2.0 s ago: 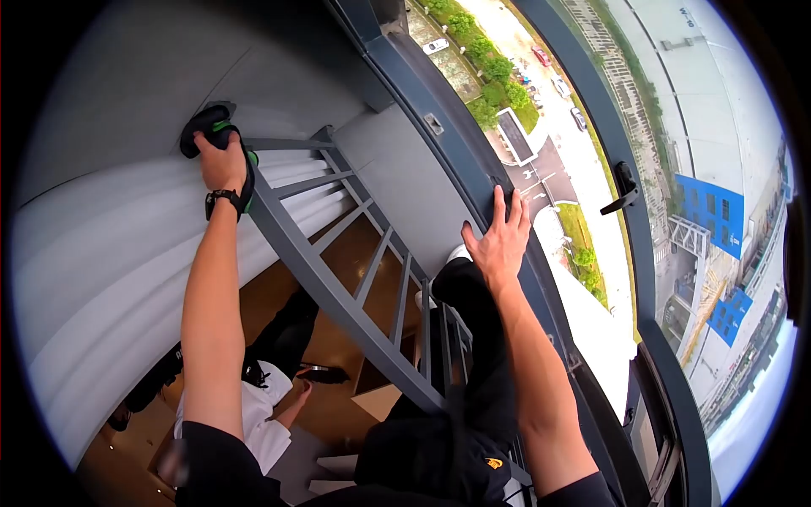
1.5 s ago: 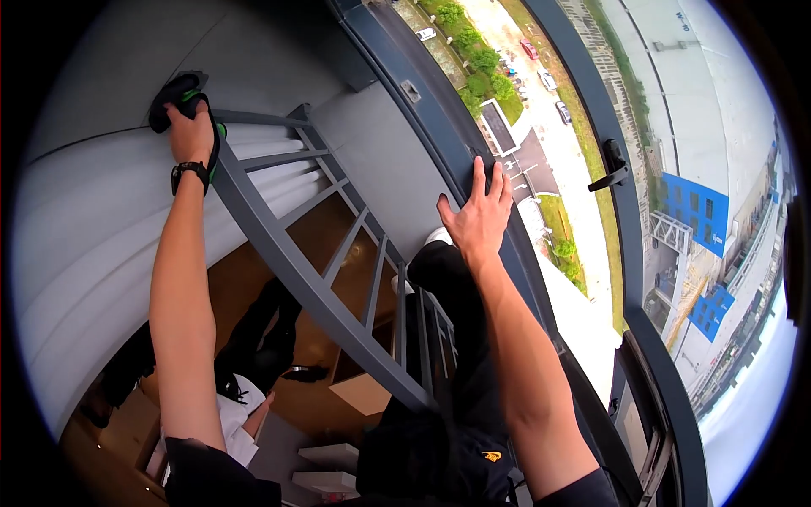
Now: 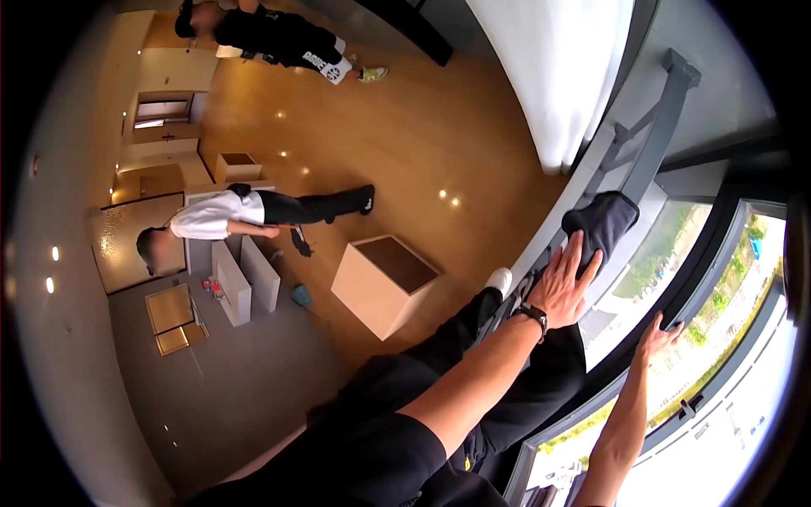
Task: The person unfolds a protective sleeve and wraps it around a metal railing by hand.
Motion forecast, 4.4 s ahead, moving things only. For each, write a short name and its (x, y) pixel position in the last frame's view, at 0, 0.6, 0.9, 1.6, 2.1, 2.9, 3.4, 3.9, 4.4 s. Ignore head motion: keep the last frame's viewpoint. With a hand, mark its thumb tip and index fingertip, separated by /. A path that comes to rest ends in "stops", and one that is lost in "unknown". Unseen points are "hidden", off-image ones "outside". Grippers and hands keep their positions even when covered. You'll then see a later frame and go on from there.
dark gray cloth sleeve: (598, 231) (598, 231) (600, 230) (607, 224) (639, 176) (678, 120) (689, 96) (676, 148) (613, 224)
left hand: (581, 294)/(598, 248) (581, 298)/(608, 266) (582, 296)/(607, 267) (592, 277)/(606, 267) (621, 239)/(638, 225) (667, 159)/(676, 157) (680, 113)/(685, 112) (654, 193)/(672, 174) (582, 291)/(605, 270)

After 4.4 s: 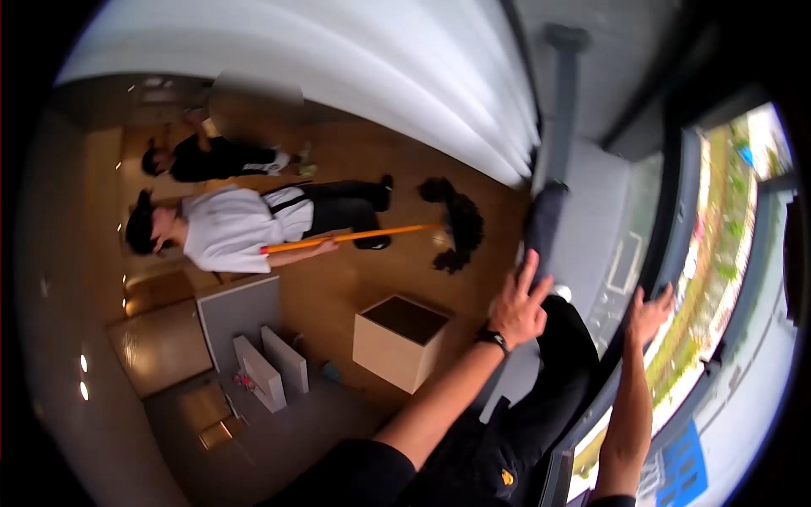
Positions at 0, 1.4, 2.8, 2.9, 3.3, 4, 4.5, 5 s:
dark gray cloth sleeve: (544, 231) (543, 236) (540, 239) (535, 251) (535, 257) (536, 256) (537, 254) (542, 219)
left hand: (535, 304)/(549, 276) (535, 309)/(542, 288) (543, 313)/(556, 284) (546, 314)/(553, 295) (544, 308)/(545, 305) (547, 311)/(547, 305) (548, 312)/(549, 304) (557, 280)/(556, 272)

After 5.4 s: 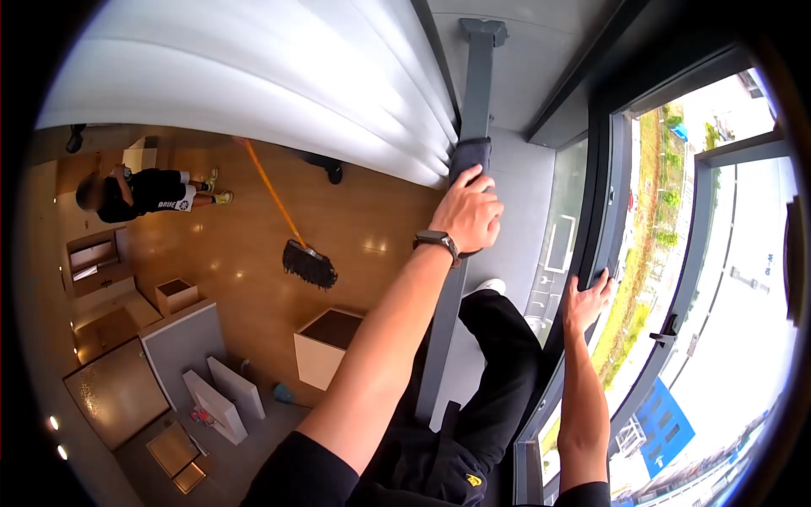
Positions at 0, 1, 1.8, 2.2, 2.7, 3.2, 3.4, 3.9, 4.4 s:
dark gray cloth sleeve: (470, 162) (487, 113) (488, 111) (489, 109) (487, 103) (481, 142) (468, 221) (468, 240) (470, 242)
left hand: (490, 217)/(491, 218) (498, 154)/(498, 161) (500, 152)/(499, 160) (500, 153)/(499, 161) (502, 142)/(501, 151) (490, 205)/(504, 182) (471, 289)/(483, 271) (467, 303)/(471, 303) (468, 300)/(471, 302)

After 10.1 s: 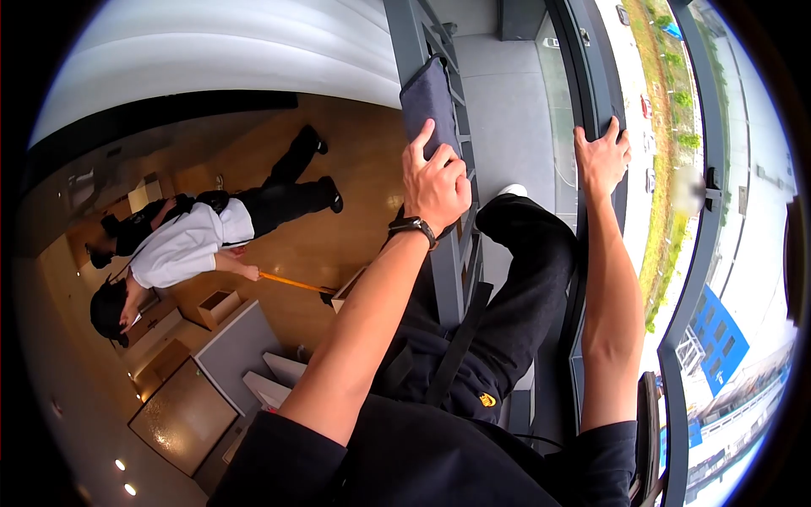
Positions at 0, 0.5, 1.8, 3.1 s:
dark gray cloth sleeve: (430, 105) (426, 105) (425, 105) (440, 168)
left hand: (455, 171)/(458, 175) (455, 172)/(456, 171) (454, 174)/(454, 171) (458, 228)/(442, 191)

